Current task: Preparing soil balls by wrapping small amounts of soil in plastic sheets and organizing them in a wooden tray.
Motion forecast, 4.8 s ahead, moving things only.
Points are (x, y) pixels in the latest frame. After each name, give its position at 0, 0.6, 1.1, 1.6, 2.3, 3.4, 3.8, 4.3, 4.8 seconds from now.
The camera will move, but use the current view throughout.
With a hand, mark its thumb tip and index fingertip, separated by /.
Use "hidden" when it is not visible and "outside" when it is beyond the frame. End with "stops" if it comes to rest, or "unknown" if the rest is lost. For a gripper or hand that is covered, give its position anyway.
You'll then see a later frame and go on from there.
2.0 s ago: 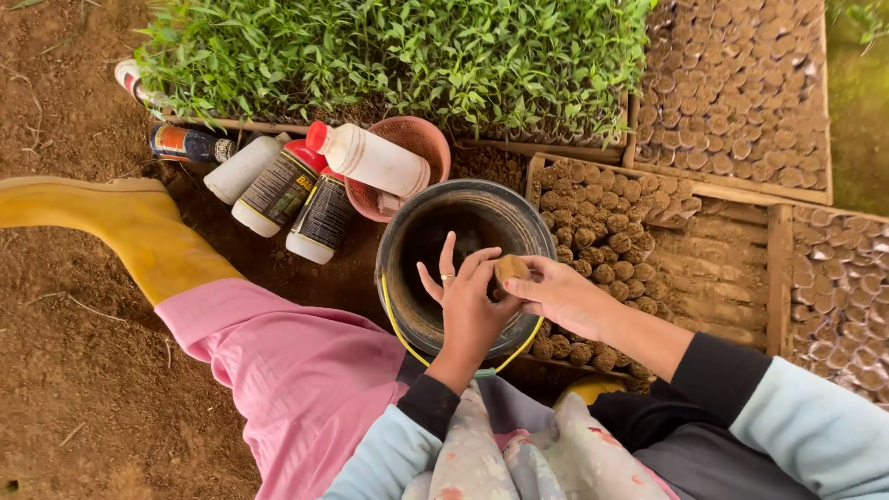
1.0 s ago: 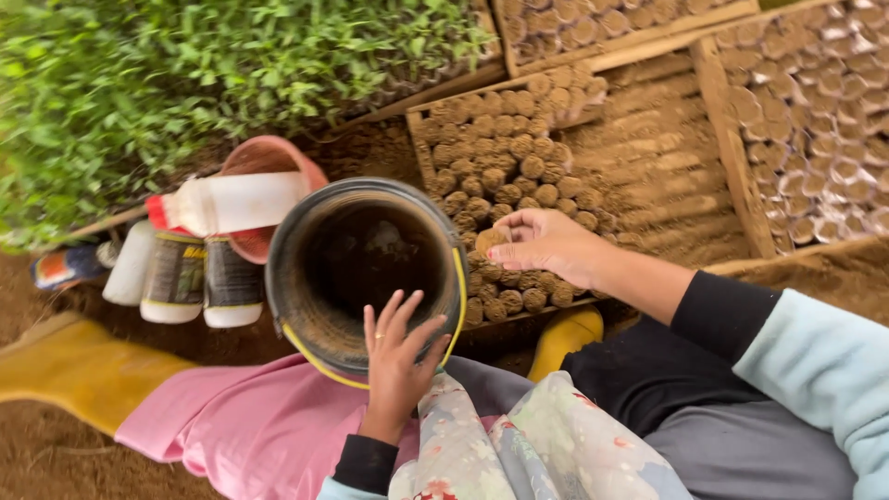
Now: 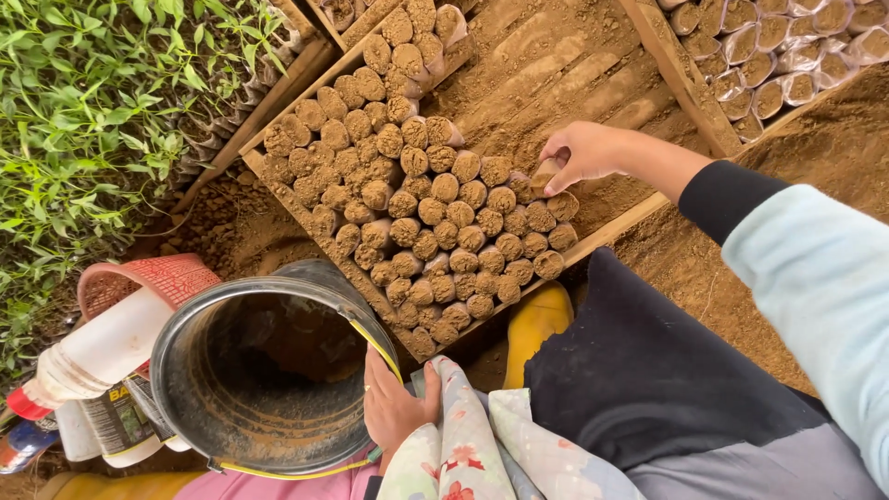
soil-filled plastic sleeve: (546, 172) (545, 187) (544, 192) hidden hidden hidden hidden hidden hidden
left hand: (427, 366)/(369, 348) (427, 370)/(372, 354) (428, 376)/(366, 350) (309, 402)/(311, 390) (228, 425)/(196, 417) (247, 404)/(238, 396) (254, 397)/(259, 395) (249, 404)/(242, 395) (256, 395)/(265, 390)
right hand: (552, 195)/(546, 173) (567, 199)/(536, 175) (554, 154)/(523, 136) (344, 338)/(330, 320) (332, 341)/(316, 318) (281, 357)/(291, 343) (274, 352)/(297, 341) (285, 343)/(293, 329) (283, 346)/(300, 336)

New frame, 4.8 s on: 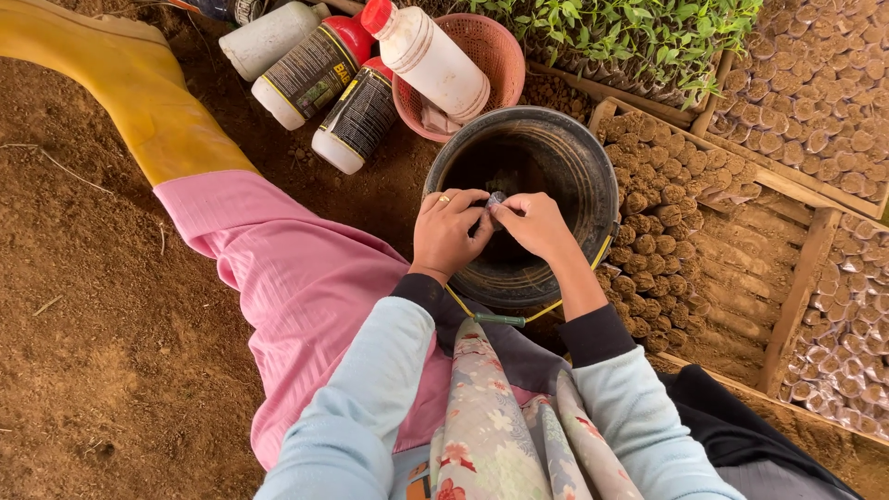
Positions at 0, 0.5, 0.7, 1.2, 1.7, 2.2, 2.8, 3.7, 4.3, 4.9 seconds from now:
left hand: (485, 212)/(484, 216) (479, 206)/(479, 212) (483, 211)/(486, 211) (488, 214)/(489, 208) (487, 216)/(491, 210) (485, 218)/(489, 208) (484, 214)/(487, 204) (484, 213)/(491, 197) (483, 213)/(491, 195) (480, 209)/(484, 196)
right hand: (499, 209)/(498, 217) (500, 211)/(505, 219) (502, 214)/(509, 219) (510, 248)/(523, 244) (477, 248)/(479, 244) (508, 233)/(504, 217) (498, 225)/(494, 205) (512, 254)/(522, 249) (484, 241)/(480, 230) (503, 215)/(496, 193)

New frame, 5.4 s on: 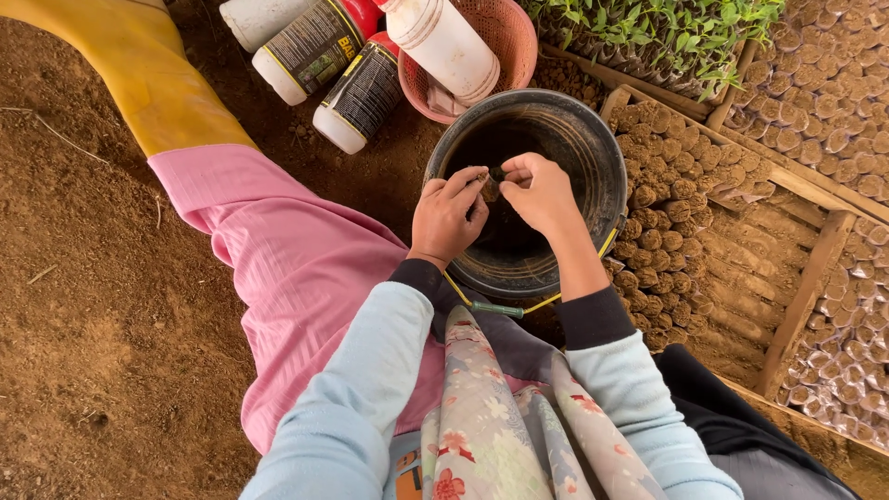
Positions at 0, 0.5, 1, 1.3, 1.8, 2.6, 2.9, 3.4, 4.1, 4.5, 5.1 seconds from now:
small clear plastic sleeve: (489, 187) (495, 195) (488, 199) (482, 197) (480, 204) (479, 203) (479, 201) (487, 200) (490, 203) stops
left hand: (479, 190)/(484, 177) (482, 198)/(491, 192) (488, 209)/(489, 166) (489, 203)/(486, 160) (492, 200)/(479, 157) (482, 203)/(483, 156) (480, 205)/(485, 155) (485, 200)/(484, 159) (494, 207)/(491, 166) (496, 206)/(495, 177) (496, 209)/(492, 180)
right hand: (509, 189)/(507, 170) (494, 184)/(491, 180) (500, 193)/(494, 180) (498, 192)/(494, 173) (506, 218)/(508, 215) (500, 202)/(504, 189) (482, 203)/(491, 196) (497, 195)/(502, 191) (469, 195)/(475, 182) (468, 218)/(472, 200) (503, 215)/(499, 200)

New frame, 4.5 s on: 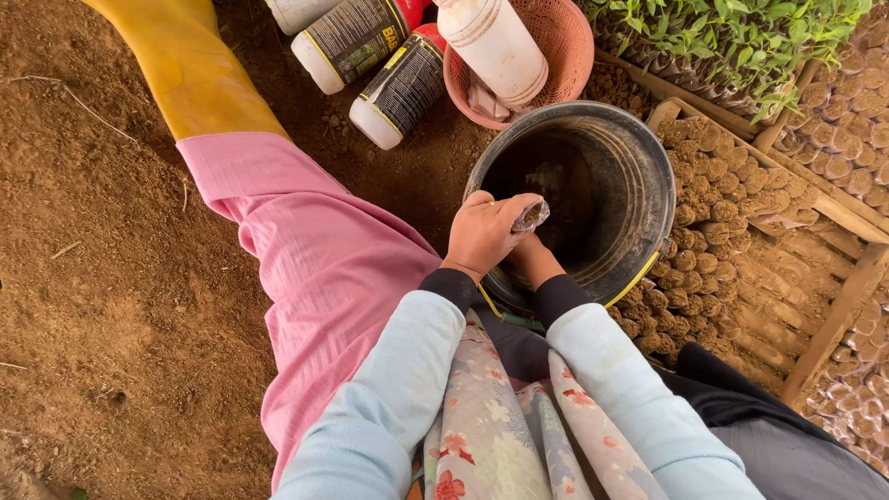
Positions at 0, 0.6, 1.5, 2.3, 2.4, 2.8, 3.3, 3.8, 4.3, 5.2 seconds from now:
right hand: (495, 223)/(500, 204) (536, 228)/(533, 211) (558, 217)/(561, 196) (554, 223)/(542, 209) (554, 219)/(543, 205) (543, 230)/(534, 219) (552, 228)/(546, 216) (567, 232)/(548, 220) (545, 249)/(529, 232) (550, 231)/(547, 240)

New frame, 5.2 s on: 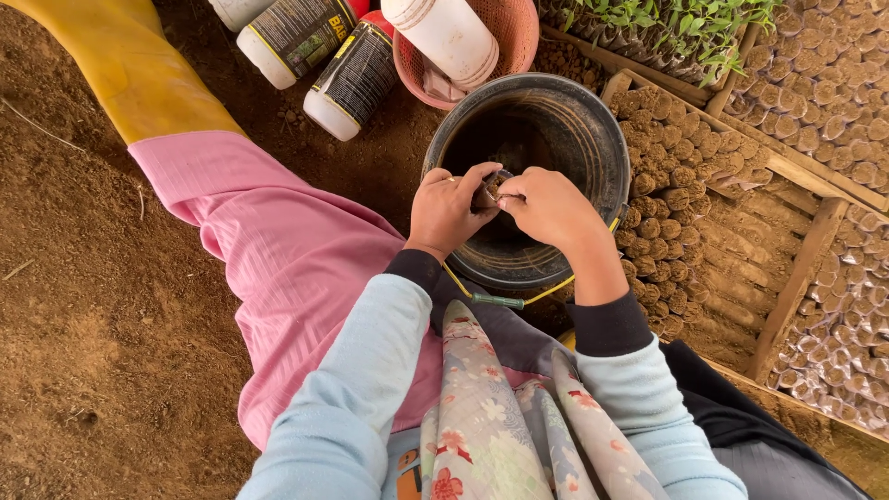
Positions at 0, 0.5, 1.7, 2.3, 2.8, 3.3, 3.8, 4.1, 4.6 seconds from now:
right hand: (507, 196)/(506, 206) (492, 214)/(492, 217) (523, 193)/(513, 182) (474, 204)/(472, 186) (469, 240)/(467, 220) (497, 204)/(497, 191) (504, 206)/(502, 183) (493, 203)/(490, 185) (501, 201)/(493, 189)

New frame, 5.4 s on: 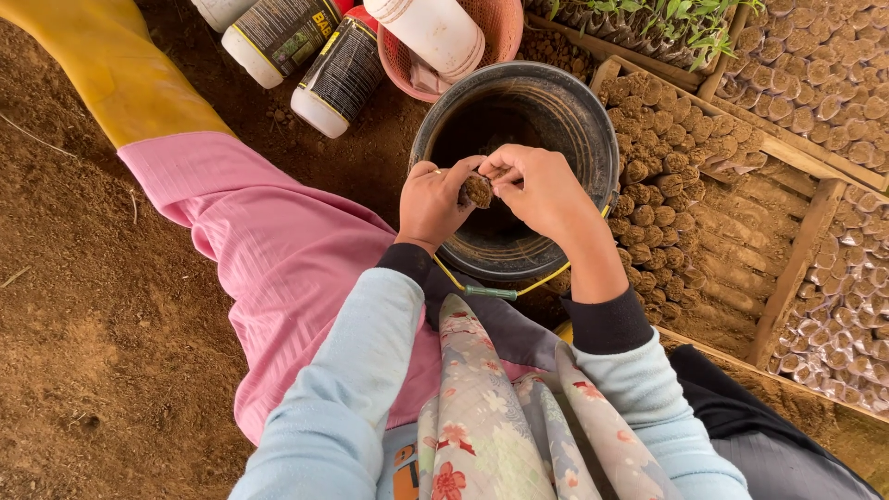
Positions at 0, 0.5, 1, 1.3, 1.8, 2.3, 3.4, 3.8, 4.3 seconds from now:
right hand: (500, 192)/(488, 176) (485, 188)/(483, 161) (486, 183)/(484, 163) (480, 186)/(484, 165) (482, 173)/(485, 165) (483, 185)/(485, 169) stops

